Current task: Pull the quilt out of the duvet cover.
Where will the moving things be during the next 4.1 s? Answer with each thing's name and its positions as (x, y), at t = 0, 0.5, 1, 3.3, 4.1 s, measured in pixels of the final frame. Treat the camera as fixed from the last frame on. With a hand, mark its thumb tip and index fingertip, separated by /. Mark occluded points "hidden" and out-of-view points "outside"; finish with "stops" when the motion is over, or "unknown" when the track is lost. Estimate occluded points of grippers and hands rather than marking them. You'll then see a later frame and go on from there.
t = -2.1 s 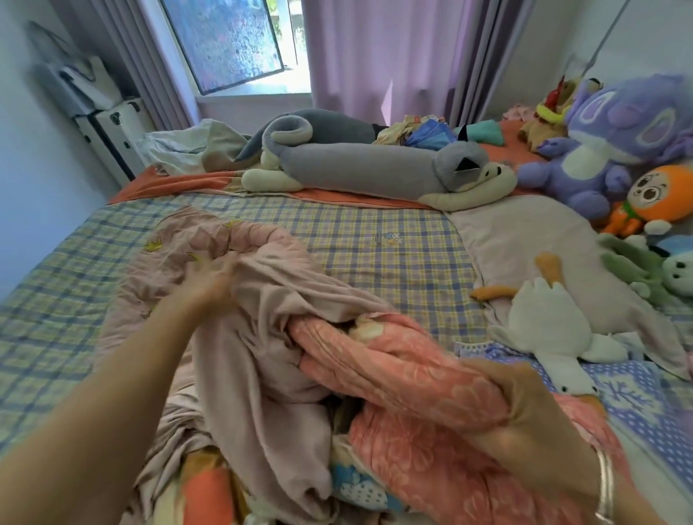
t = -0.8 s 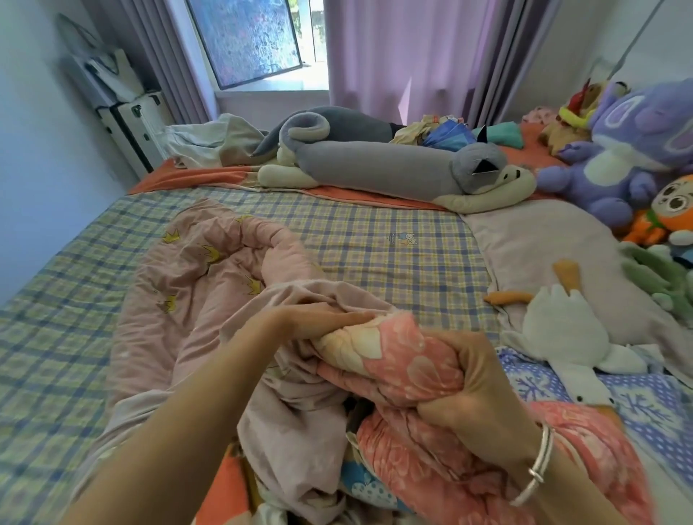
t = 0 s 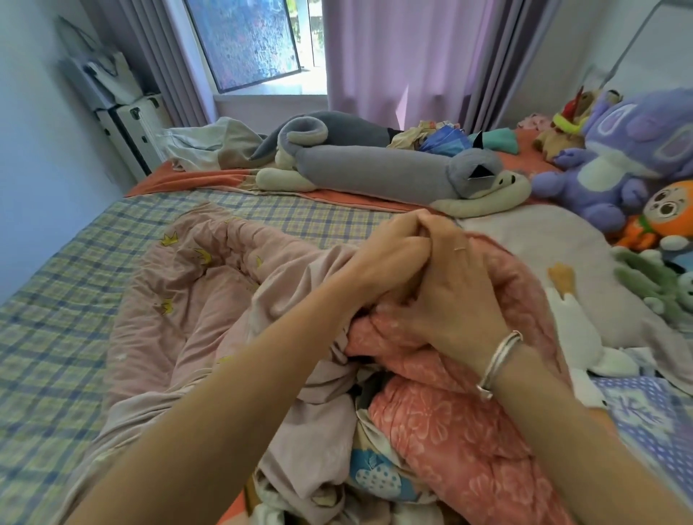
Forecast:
coral floral and patchwork quilt: (444, 406) (435, 415) (459, 383) (421, 347) (433, 363)
pale pink duvet cover with crowns: (233, 330) (229, 345) (244, 344) (244, 328) (239, 335)
left hand: (432, 246)/(441, 251) (344, 316)/(326, 267) (273, 270)/(271, 271) (289, 276)/(288, 276) (310, 329)/(311, 327)
right hand: (385, 299)/(417, 226) (383, 324)/(382, 300) (531, 324)/(520, 292) (451, 318)/(460, 300) (346, 375)/(355, 371)

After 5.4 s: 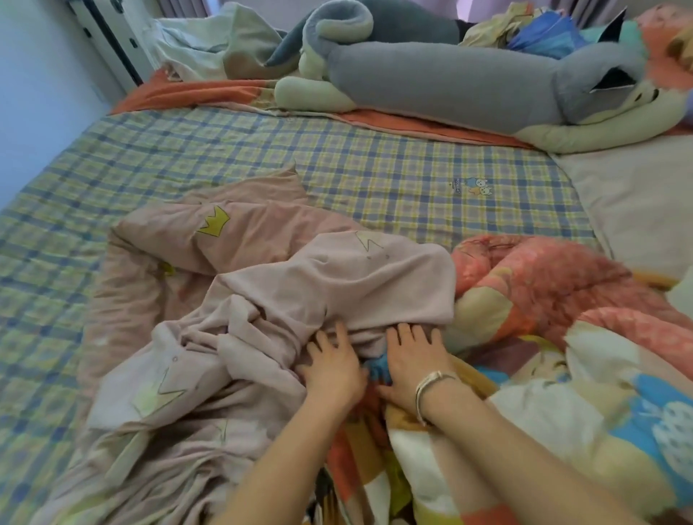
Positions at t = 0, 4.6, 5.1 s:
coral floral and patchwork quilt: (531, 395) (356, 422) (356, 430)
pale pink duvet cover with crowns: (238, 325) (85, 353) (138, 320)
left hand: (364, 365)/(333, 318) (196, 379)/(202, 332) (128, 269)/(141, 265)
right hand: (379, 369)/(391, 328) (250, 441)/(262, 410) unknown

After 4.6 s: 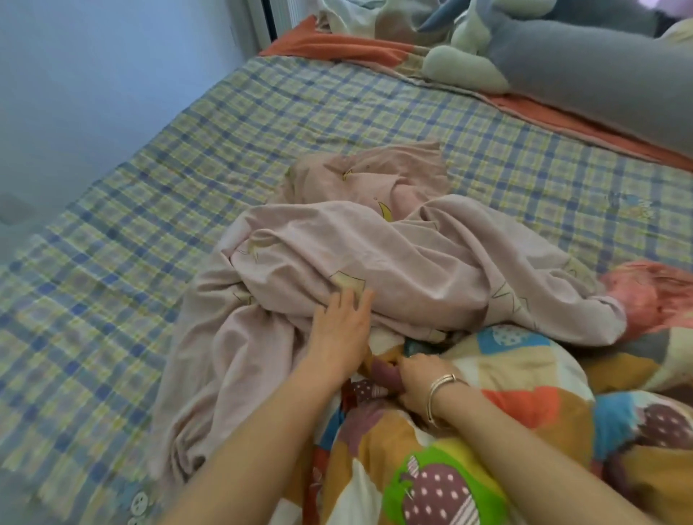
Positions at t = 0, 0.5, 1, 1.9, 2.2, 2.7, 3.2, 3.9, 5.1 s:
coral floral and patchwork quilt: (509, 411) (541, 420) (591, 435) (653, 438) (646, 417) (653, 483) (653, 433) (618, 493) (661, 480)
pale pink duvet cover with crowns: (314, 271) (364, 254) (350, 289) (361, 263) (351, 303) (351, 303) (351, 303) (351, 303) (345, 297)
left hand: (357, 322)/(368, 281) (331, 204)/(332, 203) (429, 349)/(433, 340) (314, 194)/(312, 192) (528, 358)/(547, 326) (489, 296)/(449, 321) (464, 336)/(450, 325) (487, 335)/(452, 328) (470, 334)/(446, 313)

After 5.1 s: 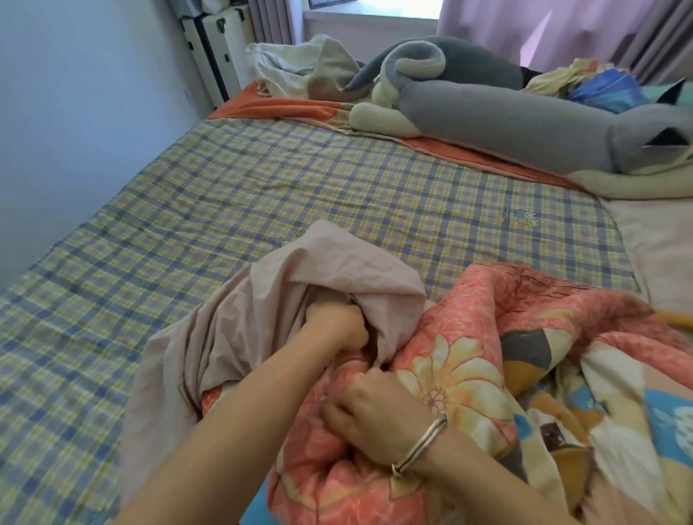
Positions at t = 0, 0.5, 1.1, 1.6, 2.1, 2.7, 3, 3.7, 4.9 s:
coral floral and patchwork quilt: (471, 406) (454, 364) (435, 362) (437, 375) (393, 371) (386, 338) (402, 309) (382, 301) (252, 211)
pale pink duvet cover with crowns: (265, 314) (273, 266) (235, 300) (254, 305) (260, 298) (228, 296) (254, 294) (4, 387) (4, 387)
left hand: (365, 331)/(353, 318) (308, 225)/(294, 218) (332, 261)/(323, 241) (277, 244)/(278, 253) (226, 240)/(232, 237) (342, 284)/(355, 278) (234, 275)/(238, 259) (364, 96)/(350, 100) (221, 196)/(227, 180)
right hand: (315, 399)/(346, 418) (354, 430)/(416, 458) (291, 318)/(335, 292) (325, 377)/(343, 376) (343, 349)/(357, 330) (394, 246)/(430, 300) (455, 204)/(470, 270) (288, 203)/(356, 170) outside

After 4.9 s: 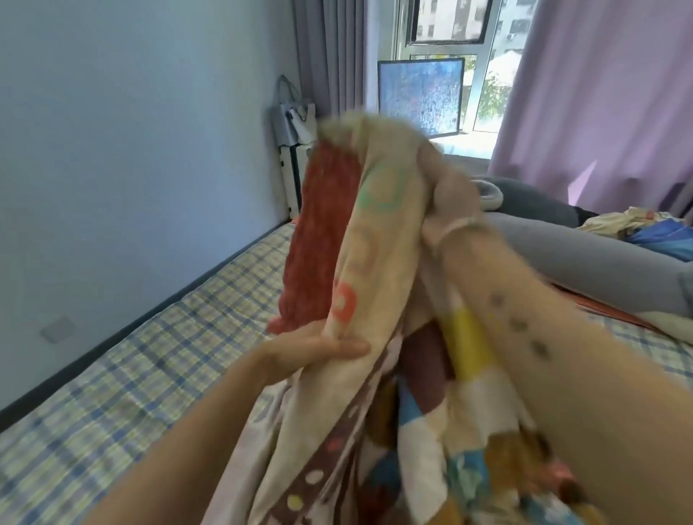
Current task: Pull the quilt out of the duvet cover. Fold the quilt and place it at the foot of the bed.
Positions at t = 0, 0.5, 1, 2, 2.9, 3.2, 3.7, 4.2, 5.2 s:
coral floral and patchwork quilt: (395, 357) (422, 421) (384, 416) outside (76, 368) (137, 412) (213, 449) outside outside
left hand: (381, 347)/(372, 324) (374, 350)/(359, 317) (333, 289)/(322, 297) (455, 357)/(441, 349) outside (40, 373)/(23, 335) outside/(151, 500) (323, 518)/(323, 485) outside
right hand: (412, 150)/(404, 154) (355, 365)/(341, 375) (394, 210)/(387, 224) (445, 307)/(458, 308) outside (87, 357)/(99, 357) (174, 507)/(180, 513) outside outside

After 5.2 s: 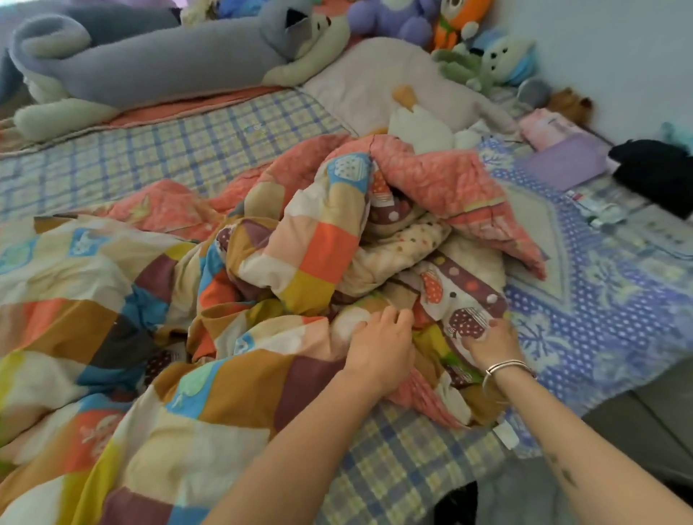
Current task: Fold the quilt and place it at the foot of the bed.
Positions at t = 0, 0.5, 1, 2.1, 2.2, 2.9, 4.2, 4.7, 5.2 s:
coral floral and patchwork quilt: (260, 319) (349, 288) (512, 226) (393, 237) (387, 234) (387, 136) (496, 154) (534, 195) (550, 218)
left hand: (409, 335)/(405, 323) (518, 311)/(467, 269) outside (391, 189)/(347, 184) (395, 179)/(380, 186) (394, 74)/(358, 63) (576, 182)/(577, 163) (687, 226)/(677, 208) outside
right hand: (461, 338)/(494, 324) (497, 263)/(504, 254) outside (444, 168)/(443, 188) (426, 161)/(423, 193) (467, 83)/(479, 73) outside outside outside

